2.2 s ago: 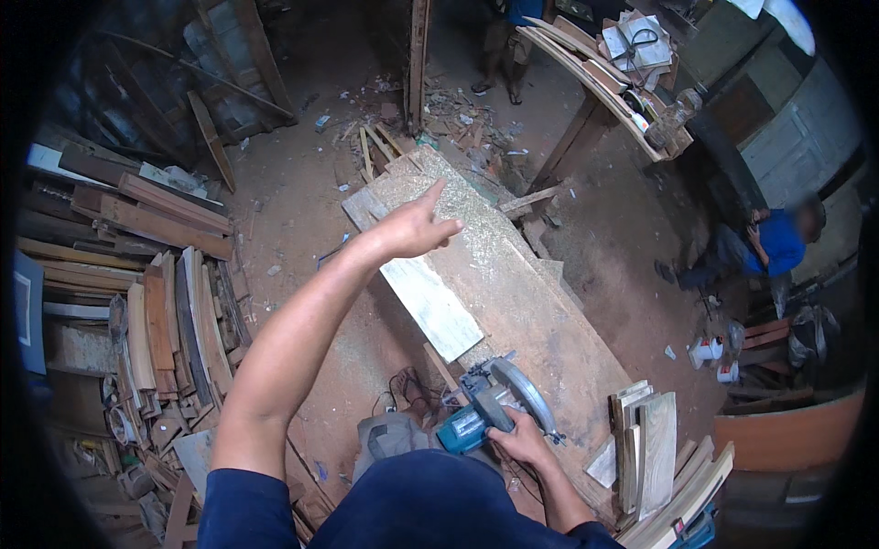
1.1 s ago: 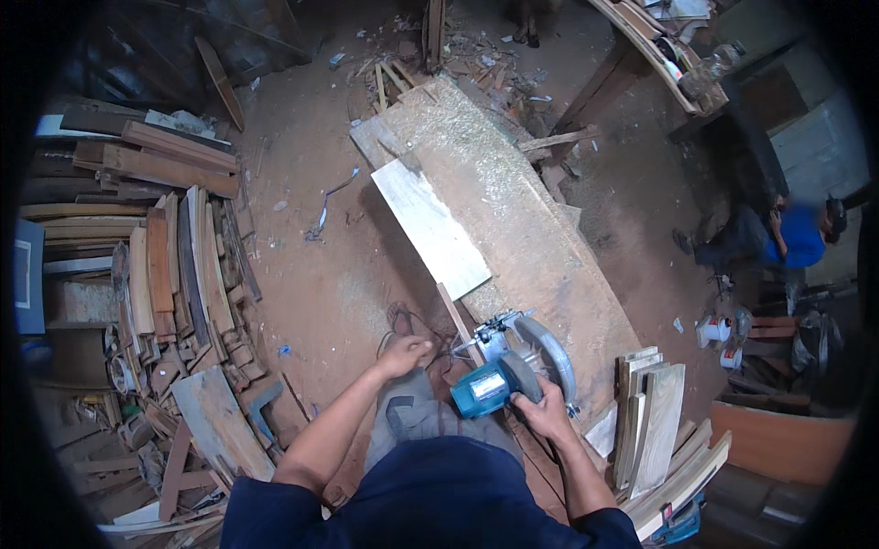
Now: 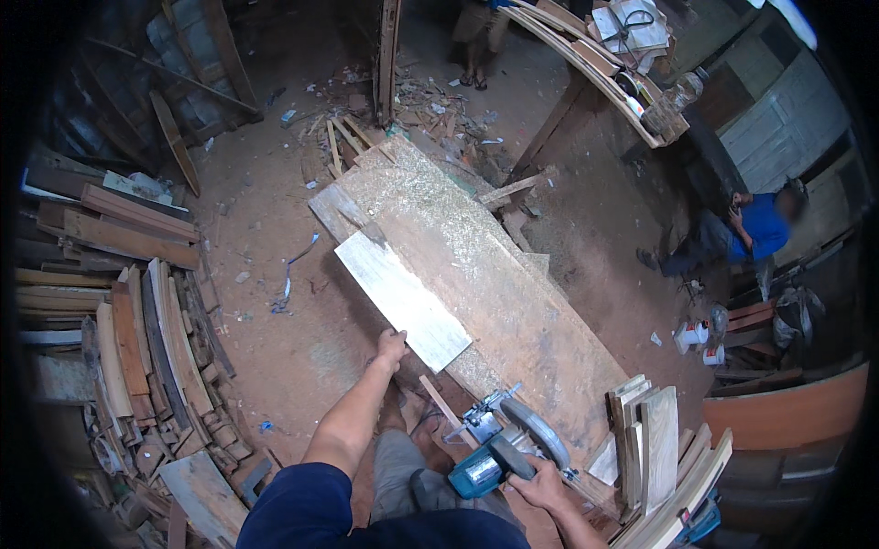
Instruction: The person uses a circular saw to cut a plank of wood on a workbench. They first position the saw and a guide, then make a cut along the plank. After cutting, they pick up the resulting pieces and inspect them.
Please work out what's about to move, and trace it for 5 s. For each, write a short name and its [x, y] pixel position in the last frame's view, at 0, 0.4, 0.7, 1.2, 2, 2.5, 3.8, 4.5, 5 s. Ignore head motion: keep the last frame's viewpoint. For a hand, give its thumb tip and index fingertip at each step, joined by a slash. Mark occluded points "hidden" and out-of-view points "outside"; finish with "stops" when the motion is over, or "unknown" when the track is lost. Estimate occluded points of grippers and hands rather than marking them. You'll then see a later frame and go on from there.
left hand: [405, 328]/[402, 329] [426, 359]/[424, 355] [368, 193]/[337, 150] [210, 46]/[183, 42] [299, 318]/[304, 315] unknown
right hand: [508, 478]/[514, 459] [503, 479]/[509, 459] [501, 476]/[507, 453] [504, 480]/[507, 455] [507, 468]/[511, 443] [505, 469]/[509, 448] [499, 465]/[505, 442] [501, 473]/[505, 452] [496, 468]/[499, 448]

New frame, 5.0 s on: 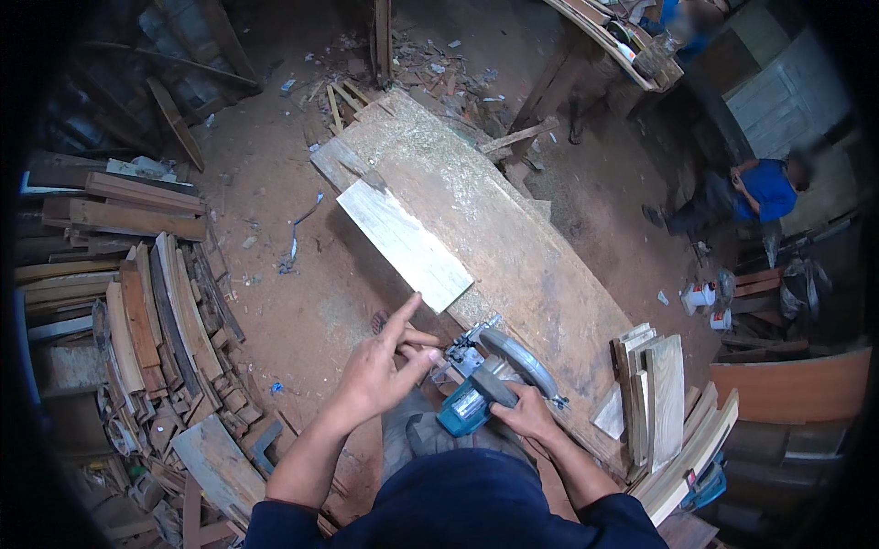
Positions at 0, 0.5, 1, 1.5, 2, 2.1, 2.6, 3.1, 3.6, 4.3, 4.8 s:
teal and silver circular saw with wooden guide: [494, 376] [492, 360] [487, 354] [479, 351] [474, 343] [478, 342] [477, 341] [485, 341] [489, 342] [478, 324] [471, 321]
left hand: [432, 355]/[411, 294] [411, 337]/[399, 325] [427, 349]/[428, 351] [429, 341]/[431, 343] [425, 341]/[429, 344] [419, 341]/[422, 344] [427, 126]/[380, 80] [388, 181]/[361, 153] [478, 308]/[474, 295] [431, 322]/[432, 325] [423, 316]/[422, 319]
right hand: [495, 408]/[498, 388] [495, 395]/[497, 372] [486, 389]/[490, 367] [480, 377]/[489, 359] [472, 366]/[484, 356] [471, 367]/[484, 357] [474, 364]/[483, 350] [478, 365]/[489, 352] [483, 364]/[492, 351] [470, 352]/[482, 340] [465, 347]/[476, 339]

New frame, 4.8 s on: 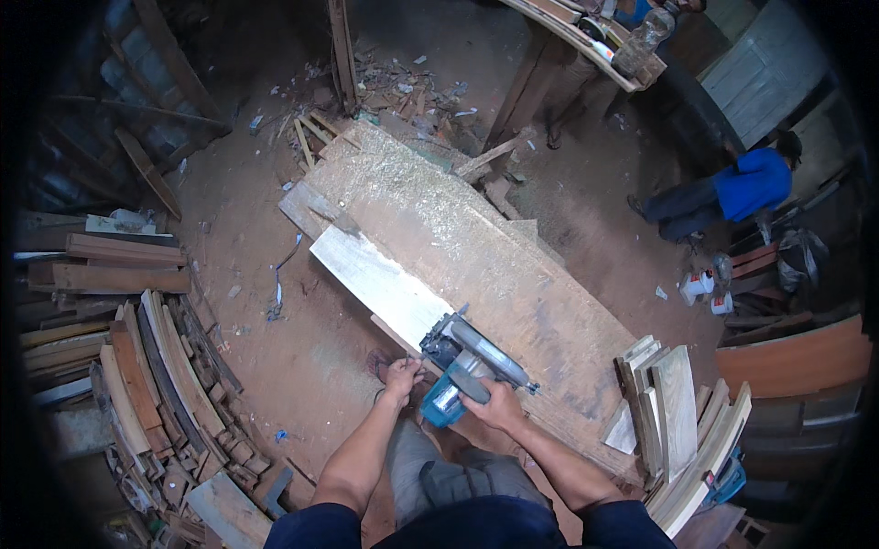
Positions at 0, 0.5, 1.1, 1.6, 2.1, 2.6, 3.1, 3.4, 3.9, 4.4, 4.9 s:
teal and silver circular saw with wooden guide: [467, 368] [447, 354] [444, 343] [452, 328] [438, 303] [431, 285] [408, 269] [377, 251] [359, 231] [363, 212] [353, 204]
left hand: [417, 361]/[417, 363] [410, 352]/[410, 355] [407, 339]/[376, 323] [406, 324]/[380, 296] [388, 313]/[369, 284] [371, 299]/[353, 271] [359, 287]/[343, 258] [354, 282]/[335, 252] [340, 268]/[327, 241] [325, 262]/[317, 242] [315, 257]/[309, 238]
right hand: [463, 396]/[475, 385] [453, 387]/[464, 376] [439, 379]/[450, 364] [422, 370]/[436, 357] [402, 357]/[416, 342] [380, 341]/[392, 328] [362, 324]/[376, 313] [353, 313]/[370, 304] [334, 297]/[353, 289] [320, 288]/[337, 280] [309, 280]/[326, 271]

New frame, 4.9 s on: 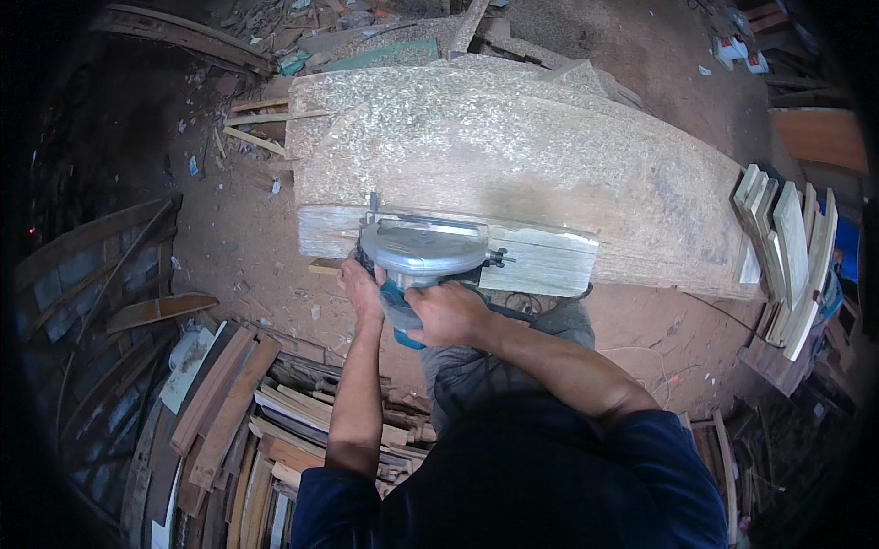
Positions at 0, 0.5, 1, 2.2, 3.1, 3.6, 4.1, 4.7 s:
teal and silver circular saw with wooden guide: [416, 262] [391, 265] [368, 266] [746, 261] [691, 185] [700, 199] stops
pale wooden plank: [533, 261] [533, 261] [533, 261] [481, 251] [513, 304] [499, 321] [487, 334] [485, 341]
narrow wooden offcut strip: hidden hidden hidden hidden hidden hidden [511, 279] [514, 229]
left hand: [378, 268]/[354, 255] [367, 266]/[343, 254] [354, 262]/[329, 253] [517, 267]/[524, 267] [517, 335]/[520, 325] [501, 354]/[506, 346] [498, 357]/[511, 339] [491, 370]/[508, 345]
right hand: [415, 333]/[419, 302] [398, 332]/[404, 301] [381, 329]/[384, 298] [759, 257]/[739, 203] [657, 229]/[655, 214] [553, 269]/[549, 245] [521, 298]/[509, 316] [586, 316]/[579, 255]

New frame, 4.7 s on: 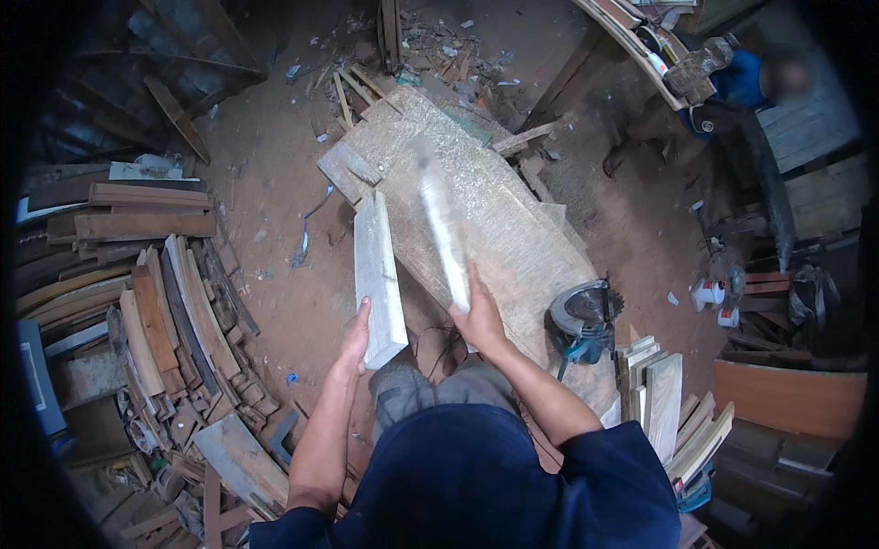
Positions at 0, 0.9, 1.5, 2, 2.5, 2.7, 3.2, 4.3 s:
teal and silver circular saw with wooden guide: [584, 320] [584, 320] [584, 320] [584, 319] [587, 322] [586, 320] [591, 322] [566, 324]
pale wooden plank: [378, 279] [353, 306] [429, 249] [429, 256] [429, 256] [429, 256] [429, 256] [417, 259]
narrow wooden offcut strip: [445, 236] [365, 118] [346, 120] [330, 122] stops
left hand: [366, 299]/[385, 308] [349, 340]/[354, 341] [479, 290]/[450, 282] [606, 314]/[578, 314] [597, 326]/[562, 332] [592, 328]/[563, 334] [591, 321]/[567, 332] [440, 281]/[461, 268]
right hand: [451, 310]/[471, 268] [375, 186]/[390, 172] [577, 338]/[554, 337] [561, 337]/[552, 333] [564, 350]/[556, 350] [555, 351]/[559, 356] [568, 353]/[550, 349] [524, 361]/[531, 350]

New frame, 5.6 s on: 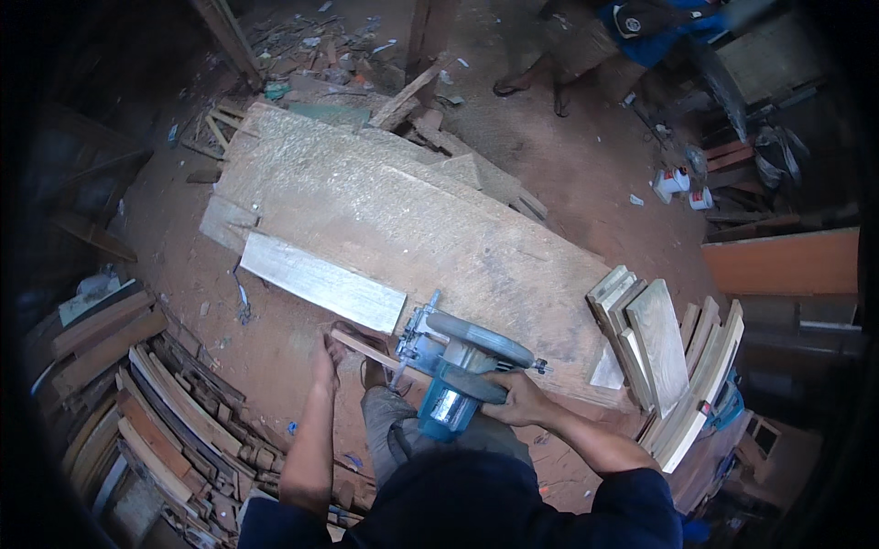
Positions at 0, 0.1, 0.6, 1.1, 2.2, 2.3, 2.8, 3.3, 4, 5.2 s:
teal and silver circular saw with wooden guide: [461, 366] [463, 369] [464, 371] [443, 351] [432, 338] [430, 338] [423, 335] [399, 324] [359, 310] [271, 269]
left hand: [320, 331]/[335, 332] [317, 307]/[332, 310] [324, 294]/[331, 303] [378, 355]/[386, 357] [388, 336]/[381, 339] [387, 337]/[381, 340] [379, 333]/[373, 339] [359, 323]/[355, 327] [325, 308]/[323, 313] [243, 272]/[244, 275]
right hand: [483, 407]/[477, 379] [481, 412]/[473, 383] [484, 414]/[477, 385] [462, 399]/[457, 370] [443, 383]/[441, 357] [442, 385]/[441, 358] [432, 381]/[430, 353] [411, 371]/[410, 345] [364, 355]/[363, 326] [249, 308]/[256, 284]

